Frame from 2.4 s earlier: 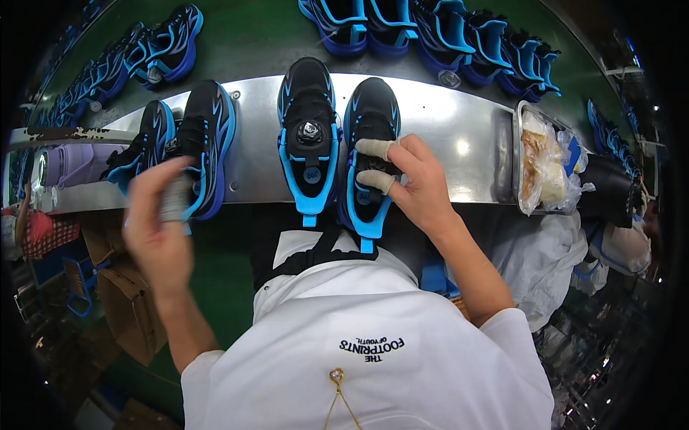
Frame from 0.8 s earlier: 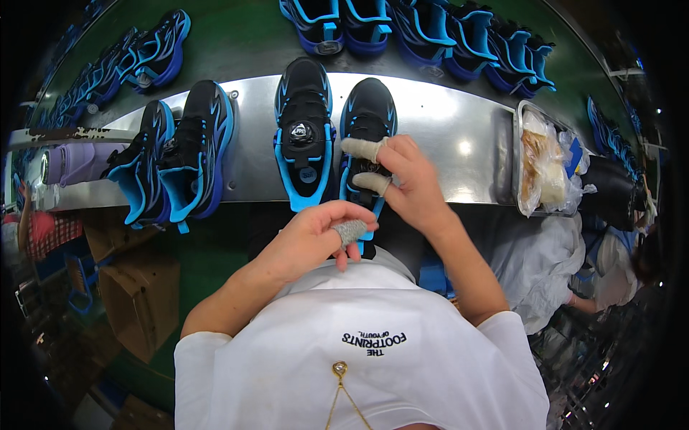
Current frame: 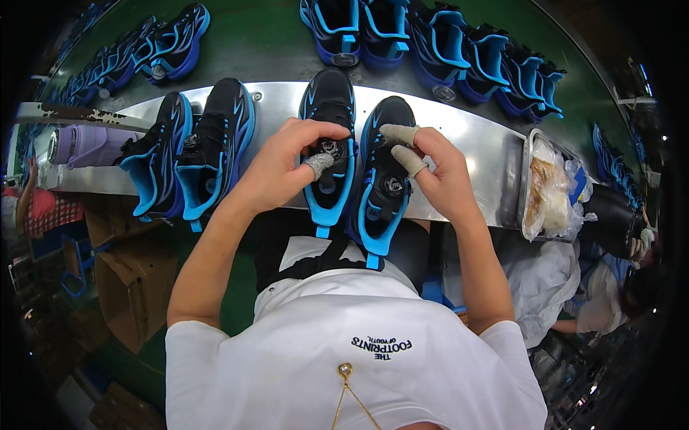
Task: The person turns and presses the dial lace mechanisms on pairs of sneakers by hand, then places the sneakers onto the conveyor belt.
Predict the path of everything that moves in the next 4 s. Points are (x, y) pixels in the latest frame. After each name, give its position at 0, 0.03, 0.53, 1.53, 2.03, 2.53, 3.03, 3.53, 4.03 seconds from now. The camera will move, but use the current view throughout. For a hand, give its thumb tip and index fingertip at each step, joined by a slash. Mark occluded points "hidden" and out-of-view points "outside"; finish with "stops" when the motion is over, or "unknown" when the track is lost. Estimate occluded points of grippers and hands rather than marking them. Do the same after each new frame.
black and blue sneaker: (327, 148) (330, 148) (330, 147) (337, 144) (192, 1) (194, 38) stops
black and blue sneaker: (385, 172) (387, 171) (385, 174) (391, 182) (256, 8) (246, 21) stops
black and blue sneaker: (332, 29) (332, 29) (332, 29) (332, 29) (332, 29) (299, 22) (344, 160) (351, 172) (349, 169)
black and blue sneaker: (384, 31) (384, 31) (384, 31) (384, 31) (384, 31) (346, 9) (406, 129) (415, 152) (422, 152)
left hand: (334, 169)/(340, 130) (334, 166)/(340, 128) (343, 164)/(339, 132) (358, 234)/(370, 211) (249, 48)/(234, 29) (317, 59)/(316, 34) (338, 237)/(347, 221) (341, 172)/(355, 137) (343, 198)/(374, 181)
right hand: (397, 154)/(390, 132) (396, 152)/(389, 130) (381, 140)/(369, 120) (352, 118)/(347, 92) (440, 74)/(440, 45) (379, 56)/(367, 15) (407, 209)/(398, 173) (424, 134)/(416, 112) (434, 152)/(423, 103)

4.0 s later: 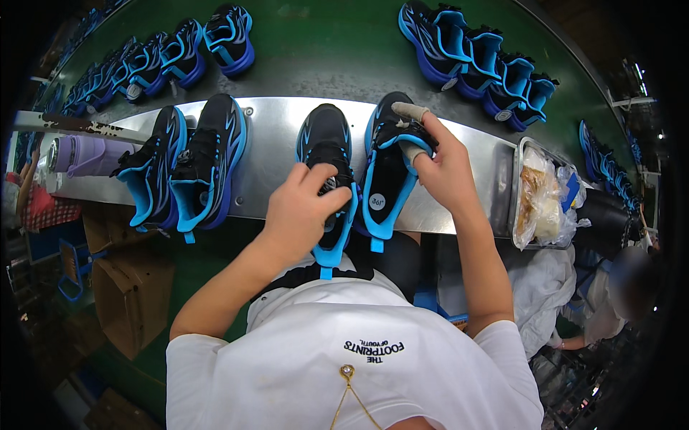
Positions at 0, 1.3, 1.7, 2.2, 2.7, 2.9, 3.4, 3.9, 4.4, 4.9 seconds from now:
black and blue sneaker: (392, 163) (392, 194) (393, 188) (391, 191) (392, 188) (392, 187) (393, 184) stops
left hand: (319, 211)/(349, 194) (330, 186)/(341, 162) (330, 195)/(342, 177) (325, 195)/(338, 171) (329, 198)/(340, 164) (335, 205)/(345, 168) (330, 201)/(340, 164) (331, 200)/(341, 170) (326, 201)/(338, 171) (332, 199)/(339, 169)
right hand: (410, 163)/(397, 113) (390, 193)/(386, 170) (398, 197)/(388, 179) (395, 194)/(381, 177) (394, 198)/(390, 168) (394, 201)/(390, 170) (394, 203)/(385, 168) (392, 204)/(389, 173) (399, 201)/(390, 163) (395, 203)/(393, 160)

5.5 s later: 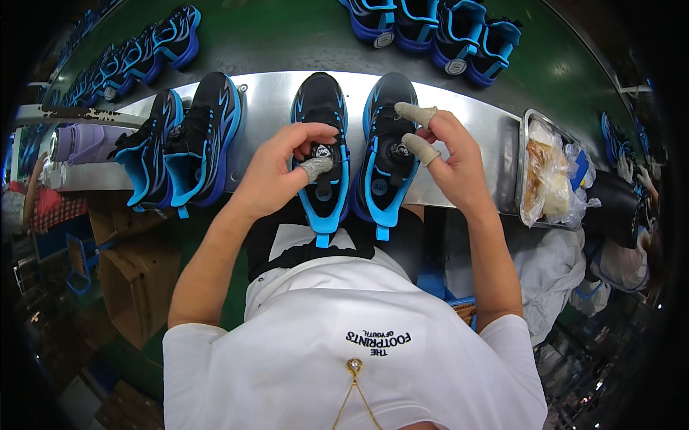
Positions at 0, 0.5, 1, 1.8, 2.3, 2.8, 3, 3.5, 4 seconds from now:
black and blue sneaker: (321, 153) (318, 154) (308, 157) (314, 155) (319, 154) (312, 153) (314, 156) (323, 145) (264, 107)
black and blue sneaker: (389, 150) (388, 152) (389, 143) (389, 143) (389, 143) (389, 143) (389, 143) (390, 147) (327, 70)
left hand: (324, 172)/(332, 134) (318, 168)/(327, 145) (311, 189)/(329, 185) (311, 161)/(309, 148) (312, 172)/(309, 151) (302, 199)/(316, 188) (294, 195)/(309, 182) (353, 244)/(386, 206) (294, 79)/(281, 74)
right hand: (407, 143)/(403, 110) (396, 140)/(387, 114) (323, 170)/(307, 146) (332, 180)/(326, 119) (337, 181)/(330, 140) (326, 169)/(310, 149) (322, 176)/(308, 149) (433, 133)/(428, 123) (448, 114)/(442, 104)

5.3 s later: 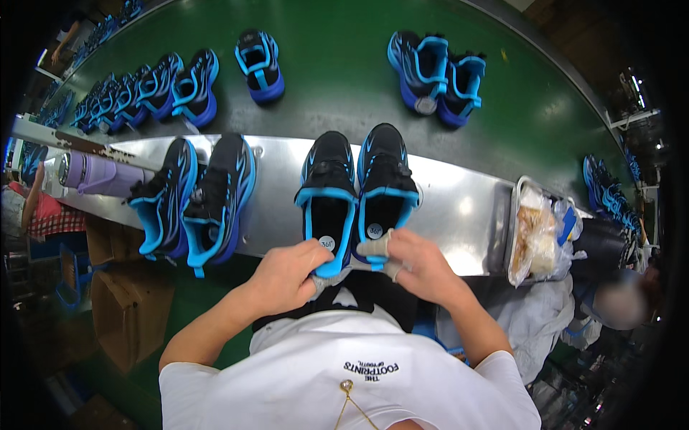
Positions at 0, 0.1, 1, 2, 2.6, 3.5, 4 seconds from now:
black and blue sneaker: (327, 204) (328, 217) (329, 225) (328, 231) (327, 226) (327, 227) (328, 221)
black and blue sneaker: (385, 193) (386, 209) (377, 226) (378, 240) (376, 230) (382, 237) (389, 230)
left hand: (316, 274)/(328, 261) (315, 297)/(325, 282) (316, 236)/(337, 218) (315, 252)/(337, 224) (325, 235)/(336, 218) (323, 243)/(340, 218) (365, 271)/(377, 251)
right hand: (386, 264)/(368, 244) (384, 289)/(372, 270) (402, 223)/(385, 203) (368, 249)/(374, 213) (382, 227)/(370, 210) (377, 241)/(368, 210) (384, 233)/(374, 194)

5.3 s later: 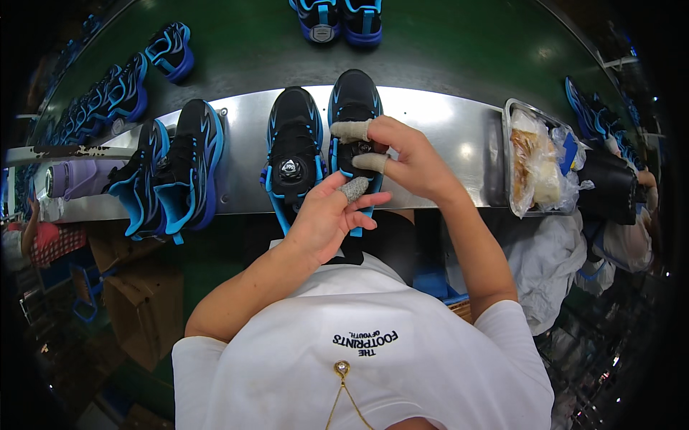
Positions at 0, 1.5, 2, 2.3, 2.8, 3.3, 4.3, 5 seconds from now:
left hand: (357, 179)/(369, 171) (348, 183)/(360, 179) (348, 185)/(361, 180) (344, 186)/(356, 178) (349, 215)/(354, 201) (293, 183)/(302, 152) (298, 187)/(307, 156) (306, 188)/(308, 153)
right hand: (358, 164)/(341, 132) (362, 170)/(340, 150) (354, 170)/(337, 138) (358, 164)/(343, 131) (366, 149)/(360, 123) (329, 110)/(321, 99) (312, 113)/(304, 105) (311, 113)/(305, 107)

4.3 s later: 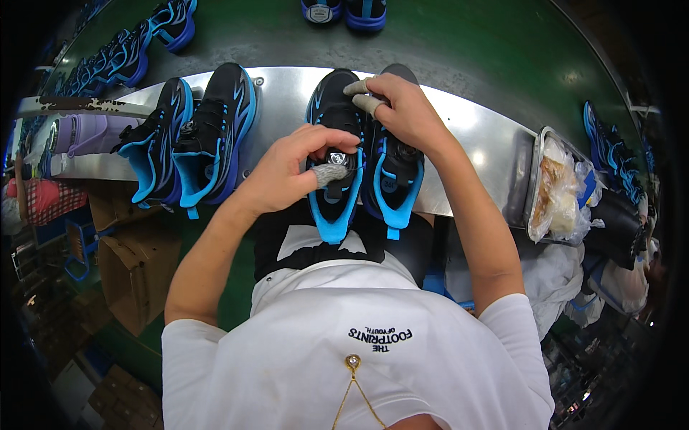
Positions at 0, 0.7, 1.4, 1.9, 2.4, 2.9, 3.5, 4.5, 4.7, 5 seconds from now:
black and blue sneaker: (335, 156) (336, 155) (335, 154) (333, 157) (335, 152) (412, 24) stops
black and blue sneaker: (395, 150) (395, 150) (395, 150) (395, 150) (393, 147) (461, 43) stops
black and blue sneaker: (321, 10) (321, 10) (321, 10) (321, 10) (321, 10) (321, 10) (314, 37) (326, 159) (329, 155) (336, 159)
black and blue sneaker: (366, 13) (366, 13) (366, 13) (366, 13) (366, 13) (366, 13) (372, 12) (396, 179) (400, 175) (396, 170)
left hand: (338, 177)/(353, 146) (346, 180)/(354, 143) (345, 171)/(332, 146) (304, 194)/(305, 191) (321, 194)/(300, 163) (408, 32)/(395, 2) (356, 56)/(337, 43) (330, 164)/(343, 130) (319, 173)/(341, 140) (321, 183)/(348, 166)
right hand: (361, 101)/(352, 90) (359, 101)/(353, 92) (362, 100)/(353, 90) (339, 178)/(323, 152) (366, 146)/(371, 115) (506, 73)/(495, 58) (434, 176)/(424, 165) (402, 155)/(399, 120) (406, 162)/(405, 128) (408, 204)/(389, 167)

